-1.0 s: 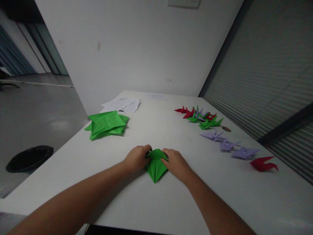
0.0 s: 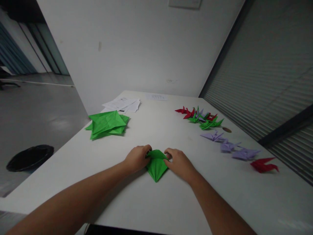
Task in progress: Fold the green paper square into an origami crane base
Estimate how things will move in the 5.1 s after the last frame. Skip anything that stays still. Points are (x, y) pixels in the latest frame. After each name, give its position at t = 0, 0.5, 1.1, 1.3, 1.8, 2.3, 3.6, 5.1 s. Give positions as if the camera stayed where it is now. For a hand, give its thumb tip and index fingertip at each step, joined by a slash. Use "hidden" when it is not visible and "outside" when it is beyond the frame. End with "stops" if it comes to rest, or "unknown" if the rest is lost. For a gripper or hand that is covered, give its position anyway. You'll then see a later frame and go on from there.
left hand: (147, 158)/(151, 153) (149, 159)/(152, 155) (149, 160)/(154, 155) (149, 159)/(153, 156) (147, 159)/(150, 156) (148, 160)/(151, 157) (149, 162)/(154, 157) (150, 164)/(156, 156)
right hand: (167, 160)/(164, 157) (166, 159)/(164, 154) (166, 158)/(165, 154) (165, 158)/(164, 154) (167, 162)/(162, 163) (167, 168)/(164, 168) (162, 167)/(167, 170) (160, 166)/(164, 168)

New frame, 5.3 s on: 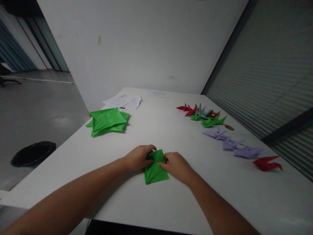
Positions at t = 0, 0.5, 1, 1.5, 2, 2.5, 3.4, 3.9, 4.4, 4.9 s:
partly folded green origami paper: (156, 168) (160, 164) (159, 159) (160, 159) (161, 158) stops
left hand: (151, 162)/(156, 153) (156, 167)/(154, 167) (156, 182)/(160, 173) (155, 184)/(158, 179) (158, 184)/(157, 182) (157, 184)/(155, 183) (157, 184)/(156, 183) (157, 185)/(156, 183) stops
right hand: (160, 164)/(163, 166) (161, 160)/(165, 164) (163, 159)/(168, 162) (165, 157)/(170, 160) (166, 156)/(172, 159) (167, 155)/(171, 158) (171, 158)/(173, 161) (171, 155)/(172, 158) (172, 155)/(173, 158) (170, 153)/(173, 157)

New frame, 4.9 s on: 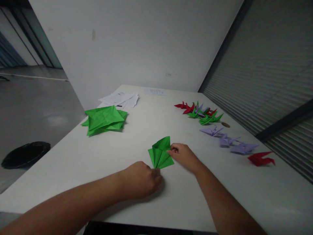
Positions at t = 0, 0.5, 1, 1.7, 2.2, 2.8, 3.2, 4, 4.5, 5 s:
partly folded green origami paper: (161, 155) (163, 156) (164, 157) (163, 157) (164, 158) (164, 157) (164, 157) (160, 161) stops
left hand: (157, 185)/(155, 183) (156, 188)/(154, 185) (156, 190)/(153, 187) (156, 189)/(153, 187) (156, 191)/(154, 187) (156, 189)/(153, 187) (160, 187)/(159, 186) (150, 155)/(153, 154) (151, 156)/(154, 155) (154, 158)/(154, 159)
right hand: (168, 151)/(172, 155) (169, 145)/(170, 150) (171, 144)/(174, 150) (169, 146)/(172, 152) (169, 149)/(175, 154) (167, 151)/(170, 155) (168, 154)/(169, 154) (162, 158)/(163, 154) (162, 158)/(165, 157) (163, 158)/(165, 157)

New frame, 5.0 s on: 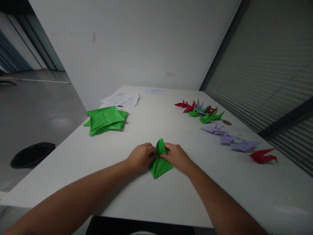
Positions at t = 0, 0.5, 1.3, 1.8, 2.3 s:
left hand: (153, 156)/(154, 157) (152, 159)/(157, 158) (153, 165)/(156, 161) (153, 169)/(151, 164) unknown
right hand: (162, 156)/(165, 155) (162, 156)/(164, 155) (160, 155)/(164, 153) (161, 153)/(165, 150) (162, 152)/(164, 147)

